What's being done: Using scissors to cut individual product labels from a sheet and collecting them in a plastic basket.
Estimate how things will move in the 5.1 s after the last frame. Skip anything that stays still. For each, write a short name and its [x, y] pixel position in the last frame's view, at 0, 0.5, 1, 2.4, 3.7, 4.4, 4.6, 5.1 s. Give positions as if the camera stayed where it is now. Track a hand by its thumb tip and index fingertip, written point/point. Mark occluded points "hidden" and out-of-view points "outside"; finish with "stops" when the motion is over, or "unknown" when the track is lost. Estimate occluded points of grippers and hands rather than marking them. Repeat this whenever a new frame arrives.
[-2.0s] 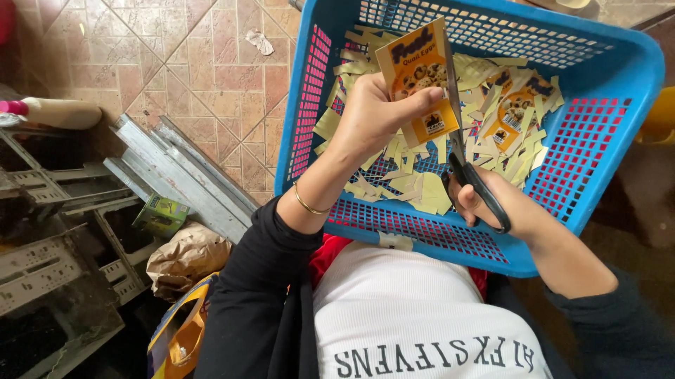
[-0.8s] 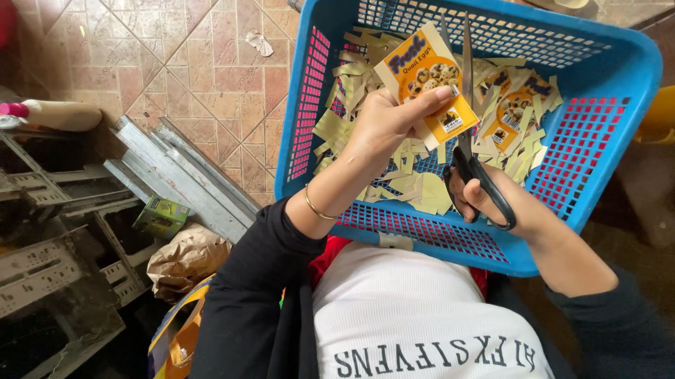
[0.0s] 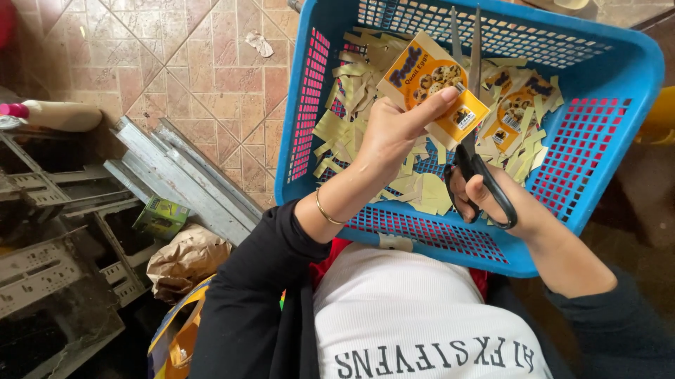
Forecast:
orange quail egg label: [435, 88] [435, 89] [434, 89] [425, 84] [418, 83] [421, 97] stops
left hand: [455, 93]/[450, 99] [451, 96]/[446, 100] [448, 98]/[444, 97] [448, 94]/[441, 95] [436, 90]/[436, 89] [434, 110]/[435, 104] stops
right hand: [477, 181]/[460, 196] [474, 178]/[464, 198] [472, 179]/[465, 199] [465, 181]/[469, 205] [457, 189]/[462, 203] [463, 191]/[465, 205] stops

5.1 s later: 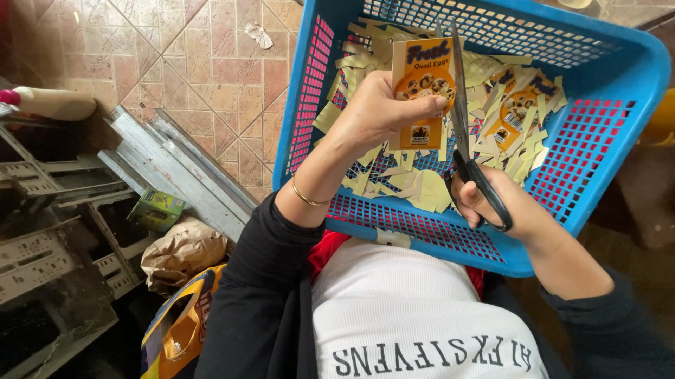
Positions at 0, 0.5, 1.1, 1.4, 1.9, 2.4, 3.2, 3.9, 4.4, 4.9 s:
orange quail egg label: [424, 93] [421, 93] [418, 91] [421, 101] [419, 102] [413, 104] [444, 104] stops
left hand: [437, 107]/[438, 100] [435, 108]/[436, 103] [431, 91]/[429, 87] [436, 102]/[439, 95] [433, 103]/[438, 96] [427, 106]/[429, 102] [459, 97]/[454, 100] stops
right hand: [465, 189]/[467, 202] [464, 189]/[467, 203] [463, 191]/[467, 205] [467, 194]/[462, 202] [466, 194]/[466, 206] [466, 197]/[468, 210] [474, 179]/[462, 198] [471, 171]/[464, 195] [466, 169]/[464, 194] [464, 170]/[462, 191]

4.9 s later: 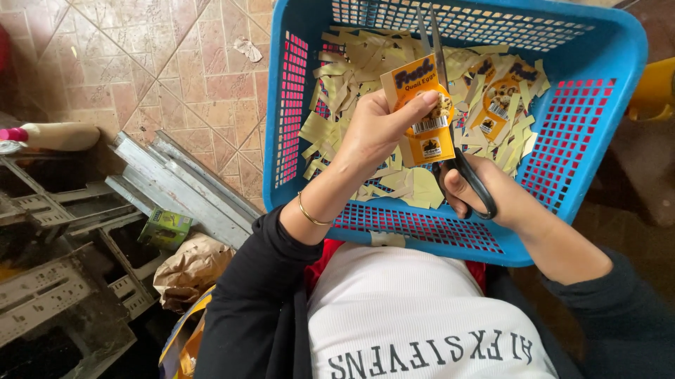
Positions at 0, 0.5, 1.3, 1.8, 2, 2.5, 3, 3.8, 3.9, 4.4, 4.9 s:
orange quail egg label: [421, 108] [421, 110] [415, 195] [453, 148] [452, 144] [454, 120] [391, 49] [404, 54] stops
black-handled scissors: [449, 137] [447, 137] [460, 128] [531, 104] [531, 105] [504, 110] [444, 144] [441, 141] stops
left hand: [435, 98]/[433, 100] [432, 99]/[429, 100] [432, 199]/[431, 180] [430, 185]/[438, 147] [434, 170]/[436, 155] [445, 154]/[448, 145] [398, 83]/[403, 86] [413, 88]/[416, 89] [414, 89]/[416, 93] [414, 88]/[401, 110] [415, 89]/[411, 103]
right hand: [447, 170]/[450, 191] [445, 172]/[450, 191] [444, 181]/[449, 177] [487, 142]/[482, 133] [484, 147]/[477, 132] [466, 160]/[459, 161] [440, 191]/[441, 191] [443, 189]/[440, 192] [444, 188]/[441, 193] [445, 185]/[444, 195] [444, 184]/[446, 196]

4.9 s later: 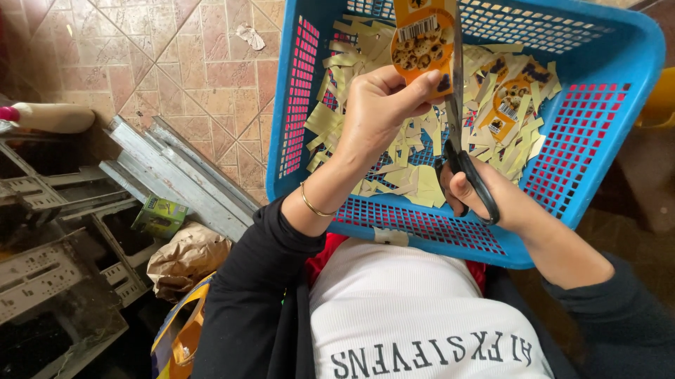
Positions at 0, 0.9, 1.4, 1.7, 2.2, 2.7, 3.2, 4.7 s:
orange quail egg label: [424, 43] [424, 45] [424, 46] [424, 46] [423, 50] [424, 62] [424, 63] [434, 64]
left hand: [432, 80]/[425, 95] [434, 81]/[426, 97] [433, 82]/[425, 98] [434, 82]/[427, 97] [431, 73]/[433, 69] [434, 78]/[432, 79] [434, 77]/[434, 81] [443, 82]/[446, 86]
right hand: [455, 180]/[453, 193] [455, 182]/[454, 195] [454, 183]/[454, 194] [455, 182]/[453, 194] [453, 184]/[456, 197] [459, 183]/[456, 195] [461, 183]/[458, 195] [472, 176]/[461, 191]

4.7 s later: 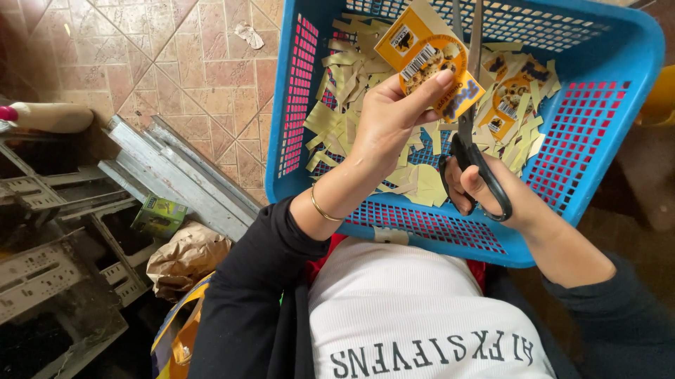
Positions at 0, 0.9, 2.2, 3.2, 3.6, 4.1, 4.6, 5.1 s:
orange quail egg label: [432, 63] [431, 64] [423, 58] [413, 69] [420, 77] [419, 76] [414, 77] [409, 74]
black-handled scissors: [465, 124] [465, 123] [461, 129] [455, 132] [456, 133] [457, 133] [455, 136] [453, 138]
left hand: [442, 81]/[445, 85] [440, 83]/[443, 90] [431, 79]/[434, 79] [429, 74]/[429, 66] [435, 82]/[436, 78] [435, 82]/[435, 79] [429, 84]/[429, 81] [419, 74]/[423, 67]
right hand: [471, 175]/[460, 190] [468, 174]/[463, 191] [459, 176]/[463, 195] [456, 181]/[457, 191] [460, 178]/[458, 190] [458, 180]/[461, 192] stops

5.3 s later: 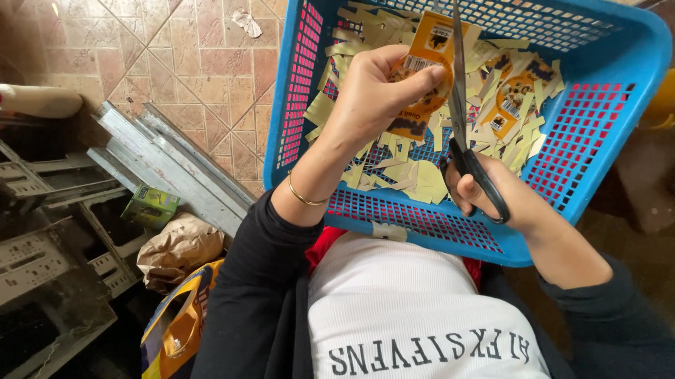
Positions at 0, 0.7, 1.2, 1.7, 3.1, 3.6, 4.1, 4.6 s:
orange quail egg label: [424, 77] [425, 79] [421, 82] [425, 86] [450, 95] [456, 93] [463, 93] [464, 94]
black-handled scissors: [460, 134] [461, 135] [460, 138] [460, 133] [474, 125] [477, 124] [483, 125] [483, 126]
left hand: [437, 75]/[439, 76] [439, 78]/[437, 84] [435, 82]/[433, 81] [439, 90]/[435, 93] [458, 91]/[466, 90] [465, 84]/[464, 86] [474, 85]/[475, 89] [474, 87]/[475, 92]
right hand: [464, 184]/[459, 191] [467, 183]/[464, 194] [466, 184]/[464, 198] [453, 183]/[452, 180] [480, 178]/[466, 183] [481, 172]/[455, 177] [481, 170]/[459, 179] [480, 166]/[464, 185]

